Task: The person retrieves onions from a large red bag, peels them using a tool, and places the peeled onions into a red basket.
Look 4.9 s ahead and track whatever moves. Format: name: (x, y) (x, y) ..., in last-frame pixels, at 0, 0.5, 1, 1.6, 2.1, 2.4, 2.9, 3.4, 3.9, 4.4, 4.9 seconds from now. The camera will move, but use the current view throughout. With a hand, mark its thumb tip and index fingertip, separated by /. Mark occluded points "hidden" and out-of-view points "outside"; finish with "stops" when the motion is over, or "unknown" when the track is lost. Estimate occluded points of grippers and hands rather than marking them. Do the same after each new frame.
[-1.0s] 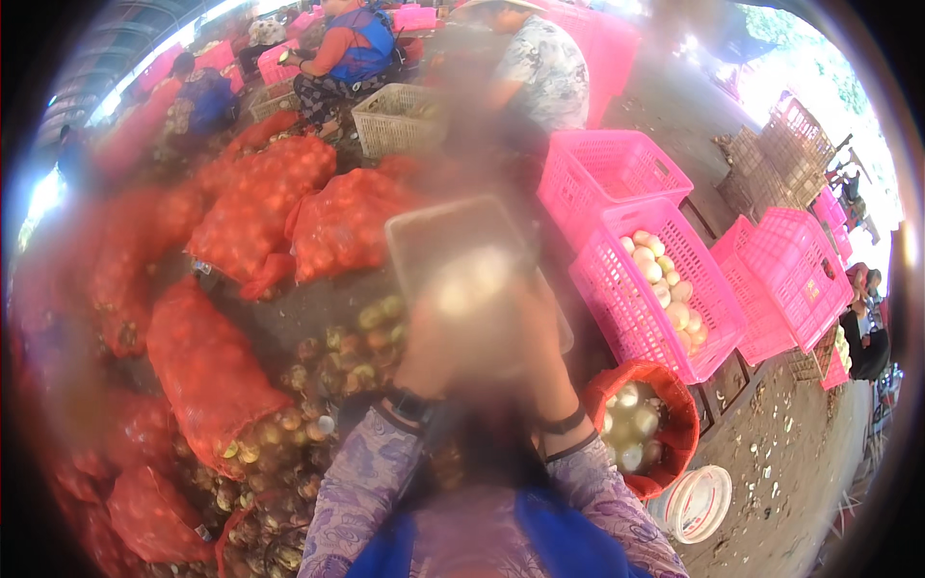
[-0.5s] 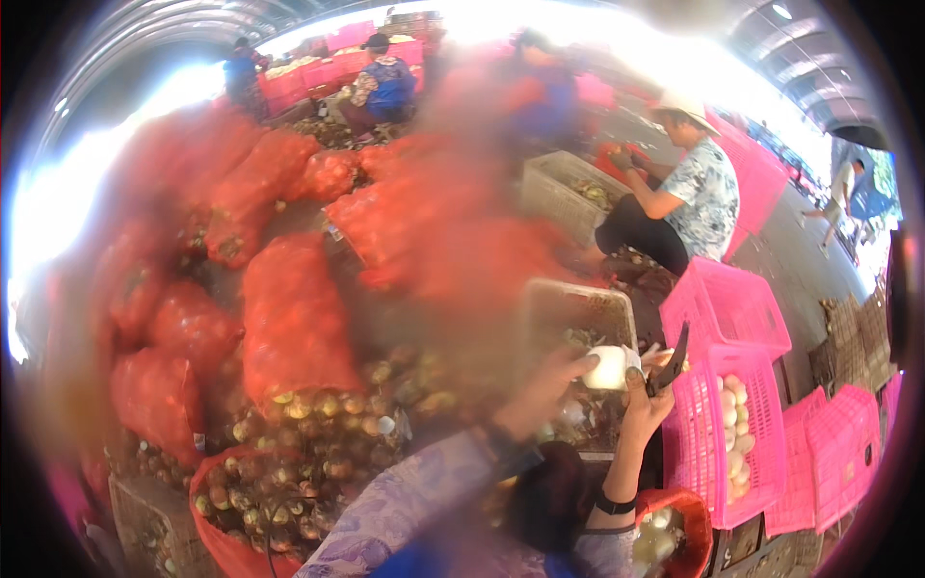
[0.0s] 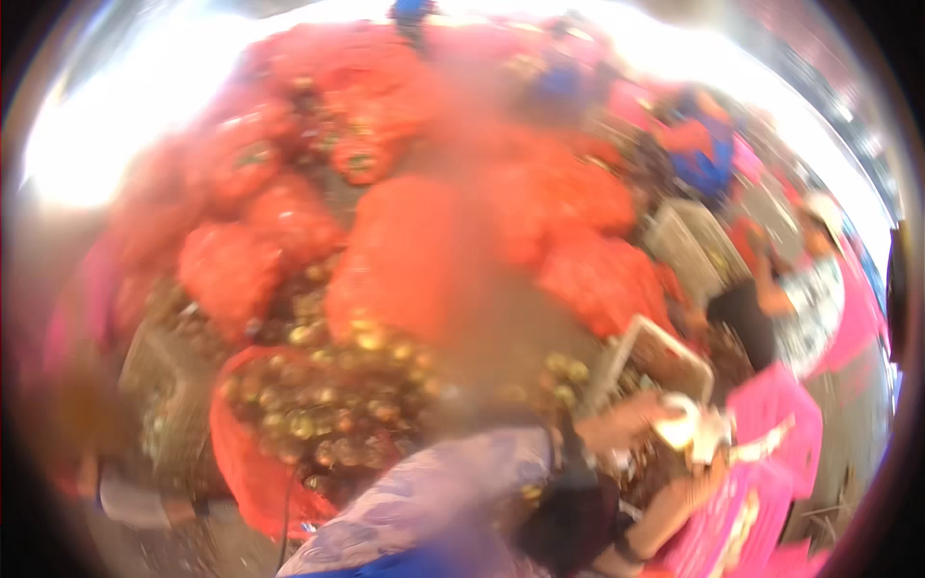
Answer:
peeled white onion: (676, 419) (663, 370) (675, 386) (661, 393) outside hidden hidden hidden hidden hidden hidden
left hand: (674, 414)/(684, 404) (663, 374)/(675, 360) (660, 359)/(687, 378) (664, 396)/(670, 382) (661, 520)/(676, 512) (529, 360)/(548, 347) (258, 421)/(256, 416) (287, 435)/(285, 430) (347, 355)/(344, 349) (369, 322)/(354, 316) (395, 341)/(379, 325)
right hand: (717, 429)/(715, 418) (703, 421)/(712, 414) (660, 411)/(679, 393) (675, 420)/(675, 419) (610, 442)/(617, 438) (627, 449)/(636, 447) (639, 438)/(646, 444) (637, 454)/(646, 455) (636, 467)/(638, 467) (637, 478)/(634, 477) (633, 471)/(635, 469)

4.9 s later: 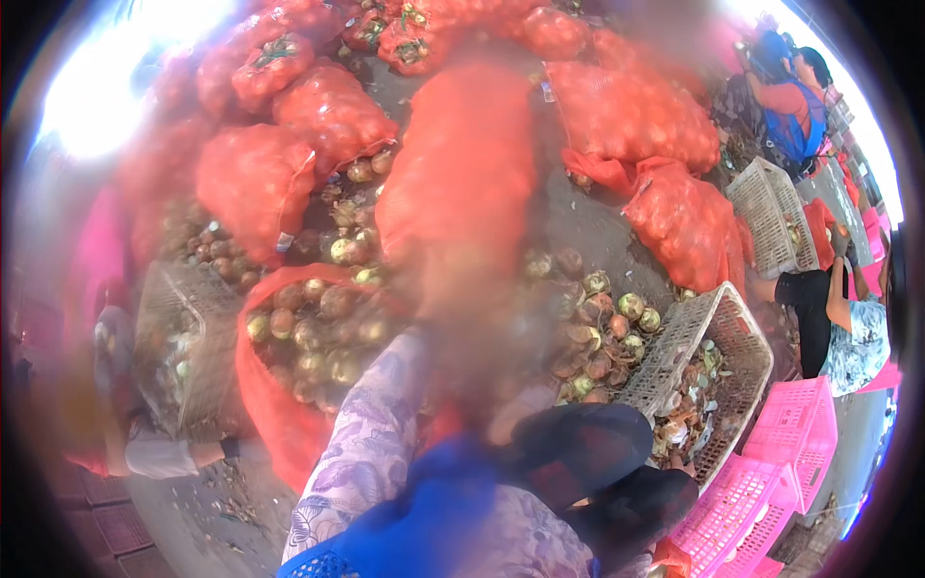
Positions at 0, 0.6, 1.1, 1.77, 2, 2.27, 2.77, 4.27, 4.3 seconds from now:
small peeling knife: hidden (732, 448) (777, 376) (766, 454) (766, 448) (766, 441) hidden hidden hidden
yellow-brown onion with skin: hidden hidden (759, 389) (760, 454) (749, 446) (735, 442) (731, 424) (730, 398) (731, 398)
left hand: (467, 264)/(447, 240) (534, 322)/(533, 277) (754, 398)/(773, 361) (755, 462)/(780, 447) (745, 457)/(767, 444) (757, 430)/(764, 429) (757, 405)/(762, 412) (761, 356)/(769, 378) (763, 357)/(769, 379)
right hand: (674, 446)/(675, 443) (708, 444)/(716, 438) (739, 415)/(762, 387) (756, 452)/(758, 441) (758, 446)/(755, 436) (747, 443)/(753, 428) (752, 452)/(784, 438) (737, 478)/(743, 464) (737, 479)/(743, 464)

